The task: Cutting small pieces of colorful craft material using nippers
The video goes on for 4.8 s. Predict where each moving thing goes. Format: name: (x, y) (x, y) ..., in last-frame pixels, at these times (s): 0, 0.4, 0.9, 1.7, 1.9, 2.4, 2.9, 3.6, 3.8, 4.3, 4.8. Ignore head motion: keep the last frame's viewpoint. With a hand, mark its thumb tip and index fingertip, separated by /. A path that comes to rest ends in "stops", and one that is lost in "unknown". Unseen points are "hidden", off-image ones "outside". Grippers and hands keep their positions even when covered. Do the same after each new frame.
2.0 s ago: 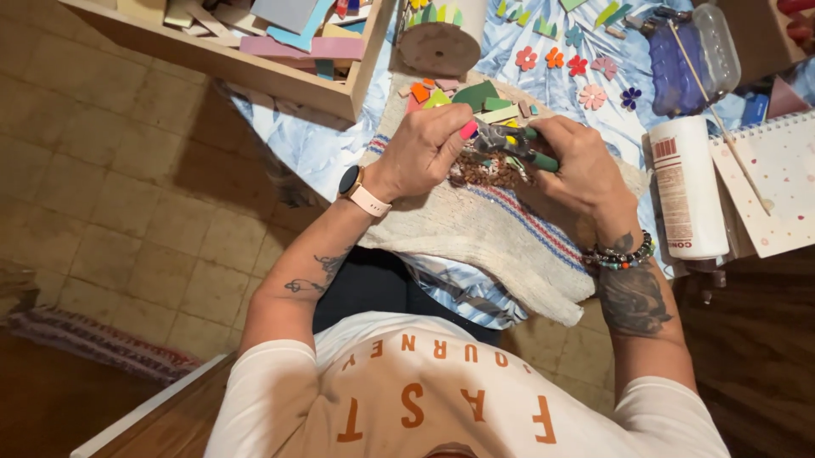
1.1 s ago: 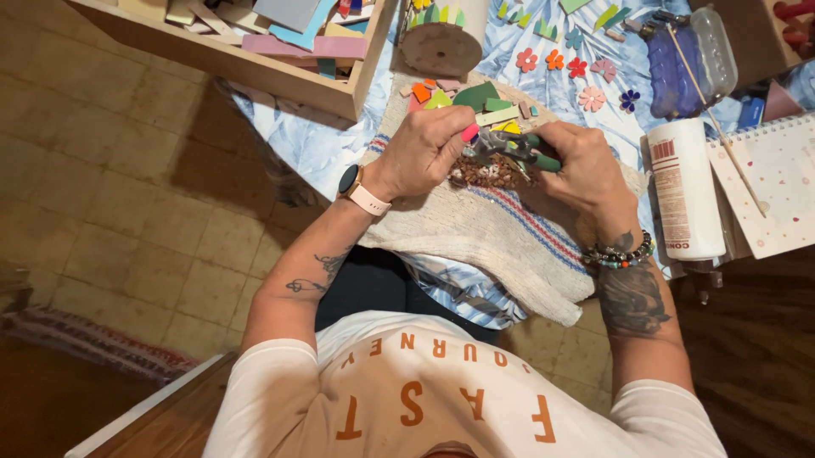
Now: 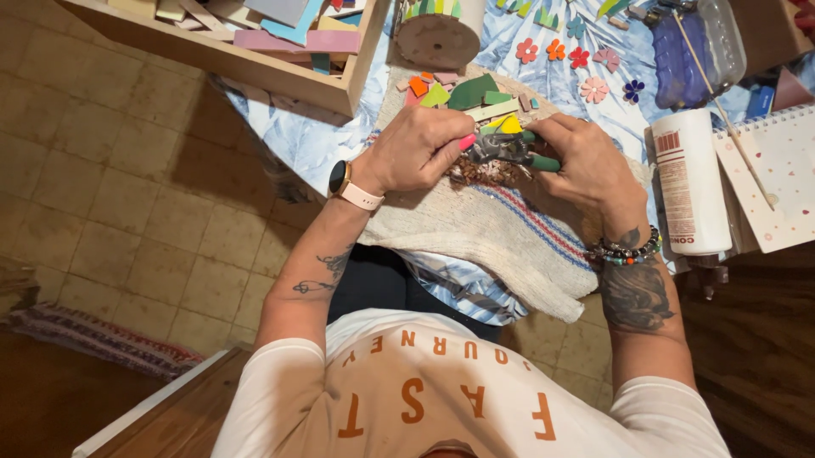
green-handled tile nippers: (514, 149) (516, 146) (512, 138) stops
left hand: (466, 137)/(473, 148) (467, 130)/(480, 135) (471, 122)/(469, 133) (466, 119)/(466, 137) (470, 122)/(466, 137) (472, 125)/(466, 138) (473, 119)/(470, 127) (471, 123)/(469, 133) stops
right hand: (531, 171)/(528, 133) (527, 163)/(528, 137) (524, 152)/(530, 132) (522, 152)/(535, 141) (521, 153)/(533, 135) (527, 156)/(535, 129) (520, 151)/(537, 140) (522, 155)/(538, 139) (522, 155)/(537, 138) (525, 155)/(536, 139) (528, 161)/(531, 129)

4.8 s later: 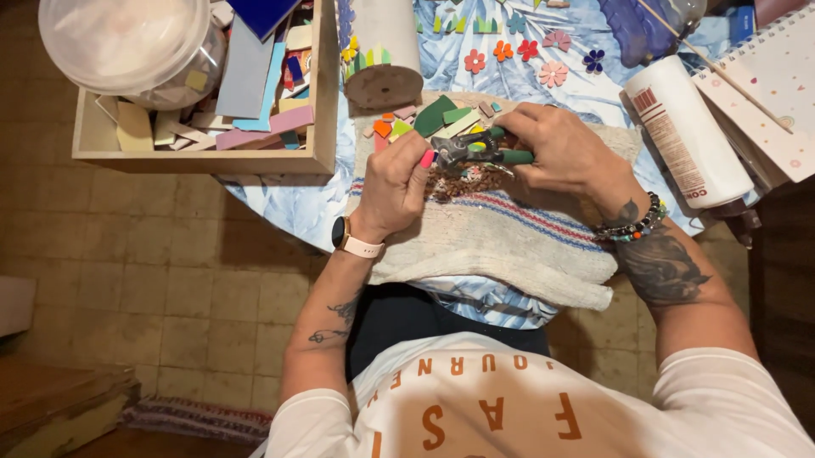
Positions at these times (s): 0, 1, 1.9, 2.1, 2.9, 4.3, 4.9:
green-handled tile nippers: (480, 149) (482, 151) (481, 150) (482, 150) (485, 147) (490, 126) (498, 114)
left hand: (425, 154)/(433, 165) (427, 154)/(434, 166) (428, 153)/(433, 160) (428, 154)/(433, 161) (425, 156)/(436, 162) (415, 146)/(429, 160) (466, 214)/(468, 203)
right hand: (507, 164)/(501, 134) (496, 159)/(503, 141) (503, 162)/(499, 135) (504, 164)/(503, 139) (506, 161)/(518, 151) (506, 145)/(501, 121) (516, 133)/(510, 108)

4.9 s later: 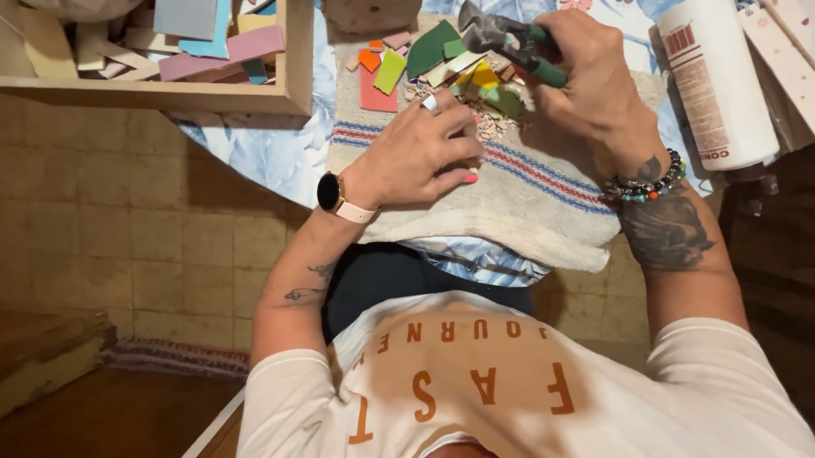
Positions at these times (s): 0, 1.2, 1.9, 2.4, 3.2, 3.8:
green-handled tile nippers: (512, 45) (532, 146) stops
small dark blue tile piece: hidden (520, 78) (534, 57) outside outside outside
left hand: (471, 166)/(474, 154) (504, 74)/(520, 65) (521, 54)/(537, 44) (509, 78)/(527, 33) (505, 80)/(521, 52) (502, 85)/(518, 61)
right hand: (535, 70)/(531, 39) (528, 141)/(561, 82) (548, 53)/(553, 46) outside (642, 5)/outside (640, 2)/outside

